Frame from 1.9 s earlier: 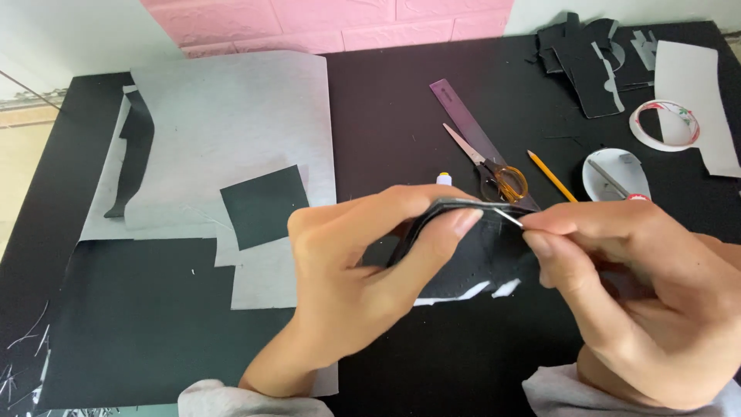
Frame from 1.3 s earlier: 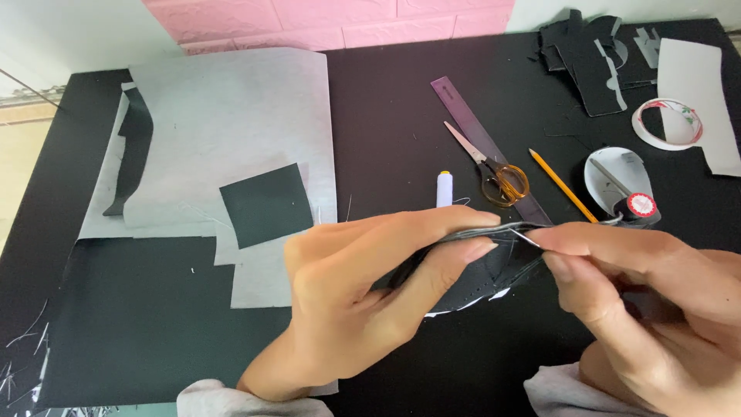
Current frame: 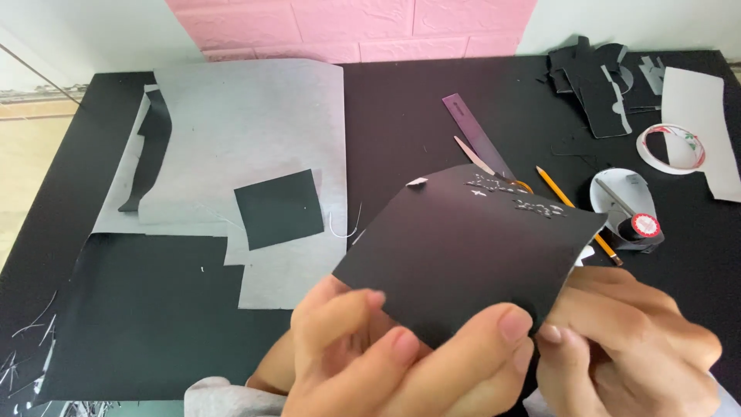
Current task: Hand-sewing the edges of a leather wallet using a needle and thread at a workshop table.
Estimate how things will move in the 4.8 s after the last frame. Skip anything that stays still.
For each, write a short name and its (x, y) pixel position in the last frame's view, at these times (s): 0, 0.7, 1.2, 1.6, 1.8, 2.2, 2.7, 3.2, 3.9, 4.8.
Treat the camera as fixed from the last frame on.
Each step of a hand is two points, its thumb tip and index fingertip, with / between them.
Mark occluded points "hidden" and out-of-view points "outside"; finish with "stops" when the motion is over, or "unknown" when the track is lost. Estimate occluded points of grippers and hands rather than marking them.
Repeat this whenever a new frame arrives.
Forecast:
black leather wallet: (463, 249) (468, 276) (473, 282) (457, 270) (460, 270) (465, 268) (471, 260) (437, 232) (463, 240) (510, 220)
sewing needle with thread: hidden hidden hidden hidden hidden hidden hidden (508, 282) (536, 267) (517, 186)
left hand: (481, 355)/(511, 334) (402, 331)/(421, 339) (367, 332)/(380, 328) (391, 337)/(416, 341) outside/(495, 395) outside (473, 345)/(494, 340) (477, 313)/(487, 283) (525, 321)/(529, 290) (475, 186)/(496, 200)
right hand: (548, 311)/(543, 317) (548, 339)/(522, 331) (549, 337)/(555, 390) (561, 315)/(525, 324) (584, 327)/(532, 335) (596, 347)/(546, 337) (595, 308)/(555, 330) (514, 304)/(499, 328) (546, 274)/(548, 298) (600, 158)/(558, 166)

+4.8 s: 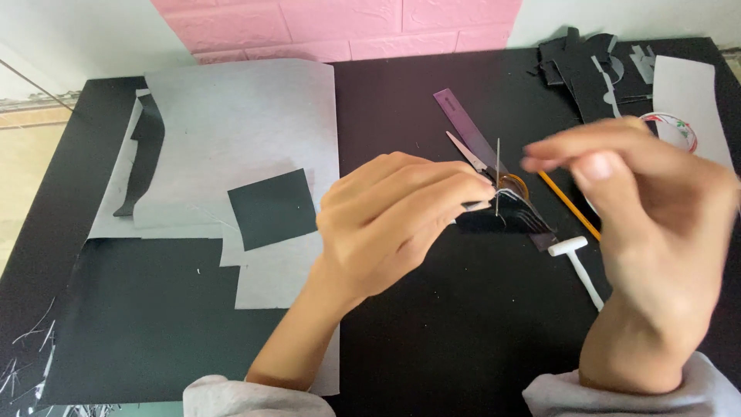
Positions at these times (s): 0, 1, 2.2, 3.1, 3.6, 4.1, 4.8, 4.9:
black leather wallet: (492, 211) (446, 169) (446, 186) (461, 237) (458, 224) (462, 234) (467, 320) (471, 330)
sewing needle with thread: (498, 177) (419, 90) (446, 107) hidden hidden hidden (473, 283) (474, 285)
left hand: (456, 178)/(478, 192) (400, 114)/(403, 108) (422, 133)/(432, 139) (465, 182)/(469, 182) (444, 164)/(448, 162) (451, 185)/(453, 176) (453, 255)/(460, 250) (457, 242)/(471, 239)
right hand: (581, 146)/(542, 156) (552, 102)/(578, 76) (571, 124)/(547, 116) (612, 86)/(601, 86) unknown

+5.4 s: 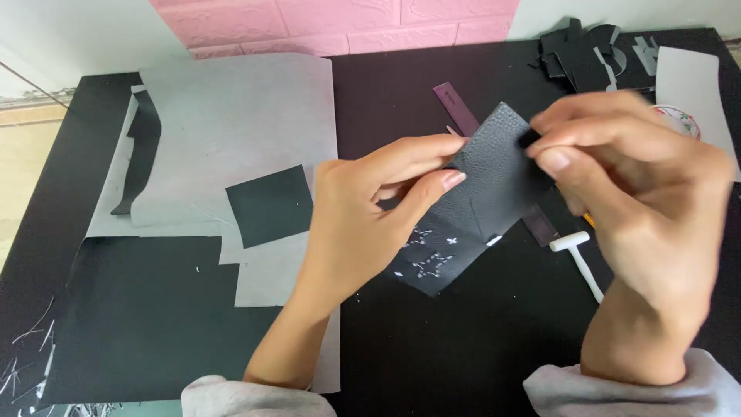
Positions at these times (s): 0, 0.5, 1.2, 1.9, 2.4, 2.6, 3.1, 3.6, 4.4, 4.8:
black leather wallet: (472, 203) (470, 240) (476, 242) (503, 168) (497, 175) (500, 183) (501, 197) (481, 171) (498, 195) (474, 163)
sewing needle with thread: (489, 246) (507, 204) (506, 206) (513, 201) (519, 220) hidden hidden hidden hidden hidden
left hand: (456, 177)/(464, 148) (460, 211)/(467, 197) (465, 216)/(474, 201) (467, 211)/(478, 191) (474, 220)/(478, 220) (468, 239)/(479, 232) (481, 249)/(490, 239) (461, 227)/(463, 211) (470, 234)/(480, 225) (459, 219)/(461, 207)
right hand: (550, 146)/(547, 145) (535, 208)/(522, 206) (536, 210)/(525, 208) (542, 192)/(533, 206) (545, 208)/(538, 218) (548, 218)/(543, 229) (558, 242)/(556, 262) (521, 216)/(528, 224) (568, 218)/(550, 222) (506, 208)/(524, 210)

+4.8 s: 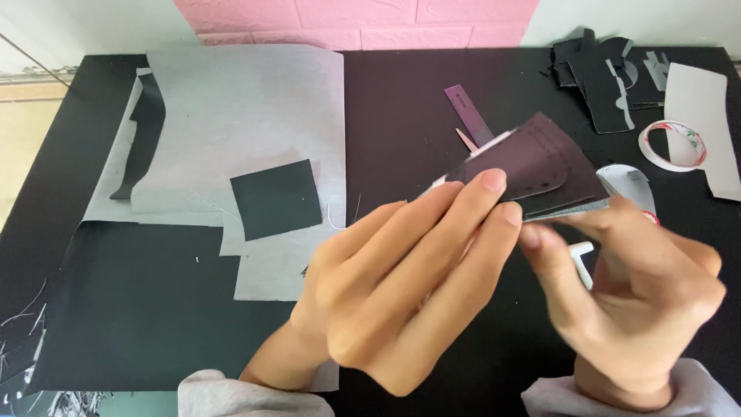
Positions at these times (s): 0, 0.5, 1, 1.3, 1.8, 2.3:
black leather wallet: (521, 174) (536, 178) (514, 177) (431, 207) (477, 246) (505, 275)
sewing needle with thread: hidden hidden (505, 183) (504, 204) (506, 151) (544, 96)
left hand: (504, 230)/(501, 217) (514, 237)/(511, 208) (478, 185)/(482, 187) (444, 182)/(470, 206) (486, 202)/(478, 169) (507, 229)/(456, 198)
right hand: (531, 219)/(549, 222) (544, 206)/(544, 224) (538, 192)/(524, 204) (499, 198)/(498, 203) (510, 183)/(507, 190) (534, 121)/(519, 131)

